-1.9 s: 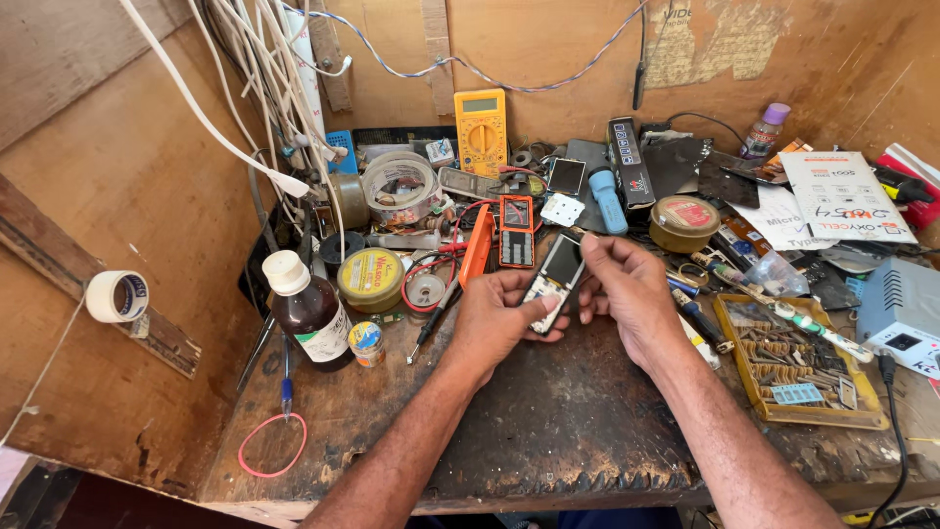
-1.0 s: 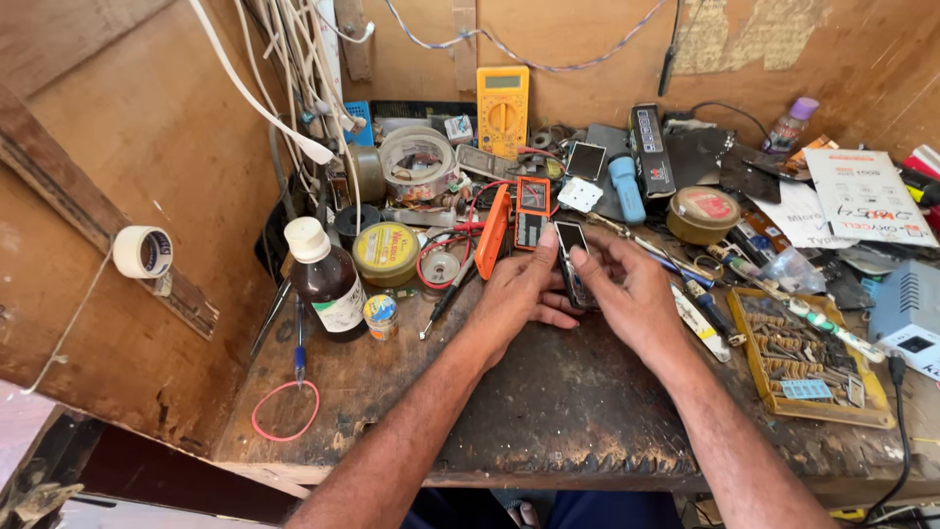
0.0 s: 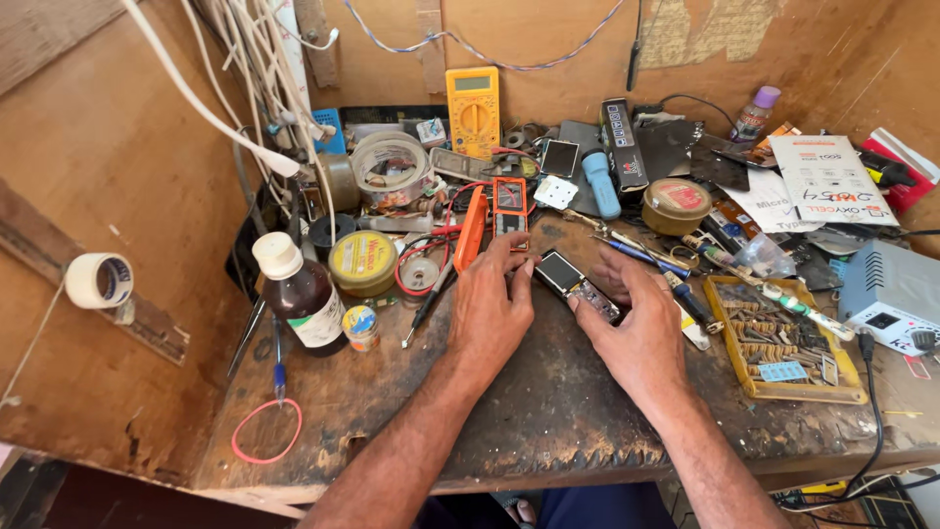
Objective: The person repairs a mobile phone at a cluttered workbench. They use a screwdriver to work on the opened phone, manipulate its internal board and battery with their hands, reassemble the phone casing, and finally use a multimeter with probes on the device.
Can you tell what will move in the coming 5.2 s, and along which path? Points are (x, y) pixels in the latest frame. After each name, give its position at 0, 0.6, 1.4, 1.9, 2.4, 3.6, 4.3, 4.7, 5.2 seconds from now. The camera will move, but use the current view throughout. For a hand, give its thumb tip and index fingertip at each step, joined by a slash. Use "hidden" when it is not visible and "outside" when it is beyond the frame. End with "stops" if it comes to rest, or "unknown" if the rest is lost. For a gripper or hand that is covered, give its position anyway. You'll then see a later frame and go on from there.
orange phone front cover with keypad: (510, 209) (510, 209) (510, 197) (487, 206) (557, 224) (599, 258) (589, 280) stops
left hand: (525, 265)/(524, 238) (521, 266)/(522, 240) (521, 226)/(484, 190) (483, 200)/(457, 183) (538, 235)/(537, 225) (514, 218)/(516, 227) (522, 228)/(519, 229) (522, 229)/(519, 231) (528, 233)/(524, 235)
right hand: (576, 304)/(602, 251) (585, 298)/(572, 266) (589, 283)/(600, 255) (588, 283)/(600, 260) (604, 276)/(613, 262) (596, 287)/(611, 250) (580, 307)/(598, 264) (576, 306)/(592, 271) (572, 304)/(586, 272)

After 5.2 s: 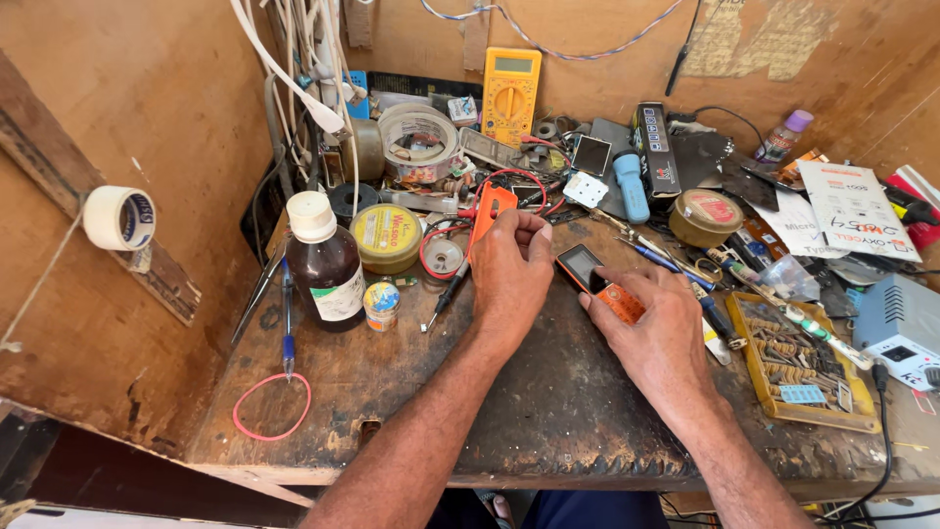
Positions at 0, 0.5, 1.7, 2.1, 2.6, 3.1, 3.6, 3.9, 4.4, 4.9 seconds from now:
black mobile phone body: (596, 287) (598, 260) (609, 273) (593, 266) (588, 268) (581, 277) (580, 269) (585, 274) (588, 275) (573, 275)
orange phone front cover with keypad: (601, 284) (599, 253) (598, 259) (588, 253) (584, 256) (575, 269) (580, 259) (584, 265) (581, 268) (571, 270)
left hand: (546, 227)/(540, 228) (557, 238)/(566, 211) (579, 267)/(583, 246) (553, 255)/(558, 236) (567, 265)/(568, 244) (569, 279)/(574, 258) (561, 271)/(563, 251) (559, 275)/(571, 253) (567, 280)/(574, 258) (562, 280)/(567, 264)
right hand: (585, 304)/(601, 273) (610, 281)/(607, 261) (596, 273)/(604, 255) (602, 283)/(606, 254) (613, 283)/(613, 260) (592, 284)/(587, 265) (593, 280)/(600, 256) (596, 280)/(601, 265) (588, 283)/(594, 264) (588, 284)/(591, 272)

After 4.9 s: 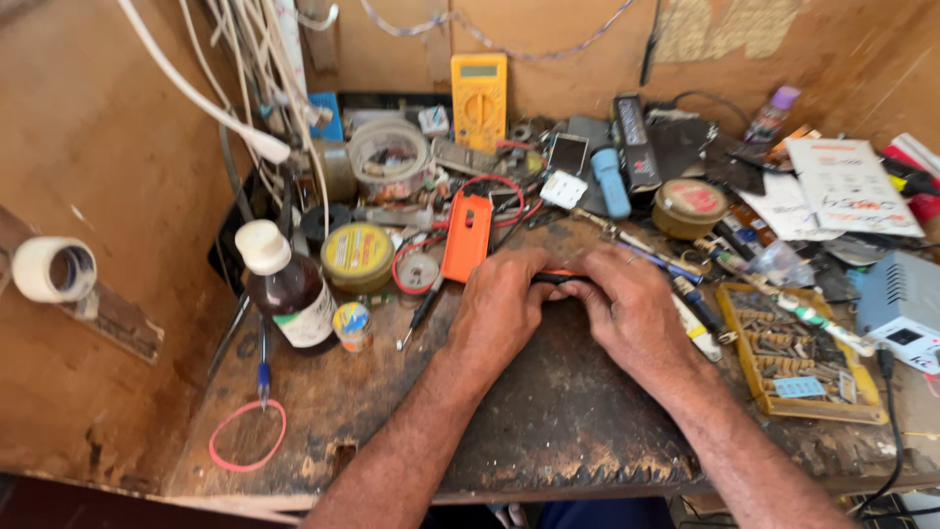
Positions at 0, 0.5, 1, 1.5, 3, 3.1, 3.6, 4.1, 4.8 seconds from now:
black mobile phone body: (555, 279) (568, 258) (591, 264) (578, 260) (582, 277) (582, 279) (580, 277) (589, 283) (576, 275)
orange phone front cover with keypad: (557, 273) (566, 244) (603, 255) (580, 253) (570, 268) (570, 269) (581, 266) stops
left hand: (549, 284)/(553, 267) (556, 271)/(550, 255) (588, 278)/(585, 235) (557, 264)/(565, 240) (552, 277)/(560, 256) (550, 276)/(561, 257) (549, 271)/(556, 254) (550, 277)/(571, 259) (537, 273)/(548, 253)
right hand: (575, 286)/(576, 274) (577, 264)/(596, 230) (599, 267)/(627, 223) (588, 269)/(600, 249) (579, 284)/(588, 269) (581, 285)/(587, 271) (582, 282)/(596, 265) (584, 287)/(589, 274) (584, 288)/(592, 262)

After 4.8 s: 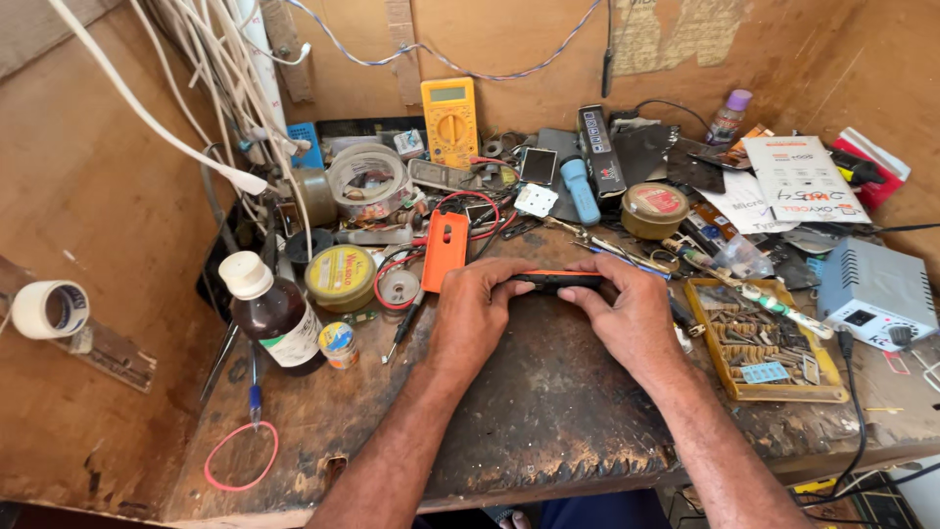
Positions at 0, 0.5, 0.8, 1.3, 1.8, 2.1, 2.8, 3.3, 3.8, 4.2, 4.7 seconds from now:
black mobile phone body: (555, 282) (541, 280) (537, 276) (551, 269) (577, 255) (550, 264) (548, 269) (533, 279) (533, 282) (499, 284) (524, 296)
orange phone front cover with keypad: (557, 273) (541, 275) (538, 270) (554, 250) (567, 240) (549, 252) (549, 261) (530, 266) (520, 275) (513, 281) (515, 346)
left hand: (517, 283)/(526, 263) (518, 286)/(535, 263) (516, 280)/(530, 255) (529, 263)/(523, 240) (565, 277)/(554, 249) (530, 282)/(529, 258) (525, 276)/(530, 254) (527, 281)/(526, 256) (522, 263)/(510, 240) (490, 244)/(487, 240) (546, 279)/(537, 267)
right hand: (563, 294)/(570, 269) (550, 290)/(556, 274) (551, 279)/(560, 271) (558, 269)/(563, 258) (591, 247)/(590, 236) (570, 261)/(585, 234) (562, 279)/(572, 261) (556, 278)/(567, 274) (556, 267)/(568, 282) (610, 248)/(598, 255) (669, 275)/(679, 277)

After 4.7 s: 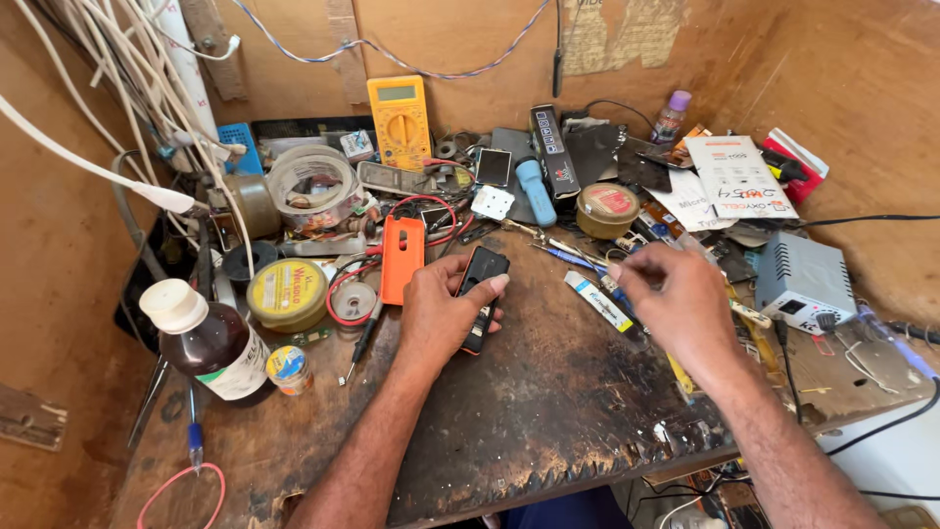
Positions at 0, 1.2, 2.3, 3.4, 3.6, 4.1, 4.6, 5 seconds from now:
orange phone front cover with keypad: (472, 350) (463, 272) (462, 275) (459, 353) (461, 351) (460, 352) (453, 341) (450, 345)
blue screwdriver: (570, 257) (570, 257) (600, 204) (528, 215) (513, 218) (504, 212) (507, 219) (513, 221)
left hand: (500, 281)/(490, 268) (487, 267)/(486, 252) (489, 272)/(486, 253) (490, 268)/(492, 243) (491, 269)/(492, 242) (491, 272)/(495, 243) (498, 271)/(502, 257) (496, 274)/(501, 259)
right hand: (617, 272)/(626, 273) (611, 267)/(606, 257) (594, 203)/(596, 196) (515, 225)/(544, 161) (501, 225)/(520, 172) (485, 218)/(506, 181) (487, 218)/(514, 174) (496, 218)/(514, 185)

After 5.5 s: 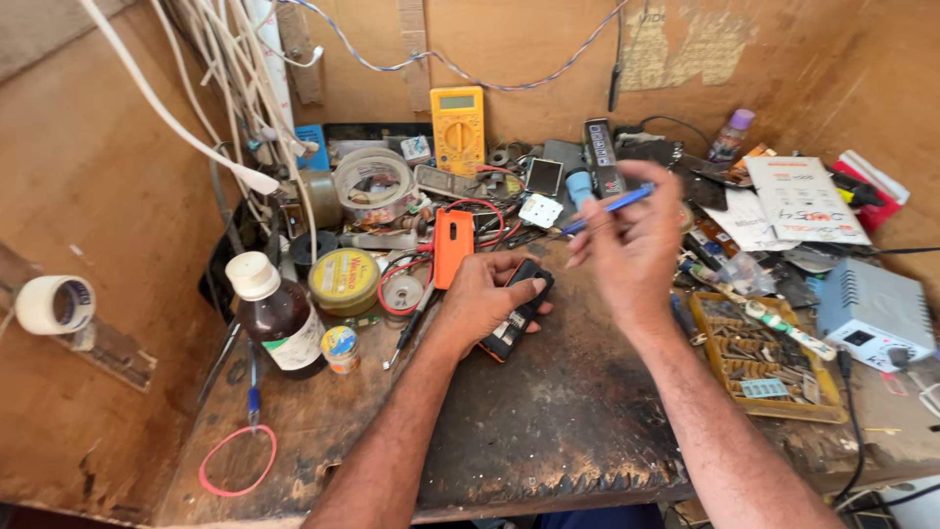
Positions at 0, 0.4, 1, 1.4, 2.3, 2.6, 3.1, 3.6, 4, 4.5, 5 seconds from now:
black mobile phone body: (515, 310) (512, 309) (509, 310) (506, 310) (505, 308) (513, 292) (512, 279) (512, 275) stops
orange phone front cover with keypad: (492, 354) (492, 354) (491, 355) (488, 353) (490, 353) (513, 336) (512, 327) (519, 323) stops
blue screwdriver: (605, 209) (600, 227) (581, 241) (570, 239) (589, 231) (598, 232) (587, 237) (590, 238) (575, 247) stops
left hand: (541, 284)/(543, 265) (535, 281)/(534, 261) (530, 279)/(531, 257) (527, 279)/(528, 257) (524, 276)/(525, 254) (516, 256)/(496, 239) (519, 275)/(514, 240) (522, 274)/(521, 249) stops
right hand: (586, 207)/(618, 173) (590, 219)/(618, 180) (561, 243)/(581, 202) (549, 243)/(571, 211) (576, 229)/(599, 192) (584, 227)/(609, 190) (581, 235)/(598, 199) (581, 234)/(604, 196) (563, 244)/(588, 206) stops

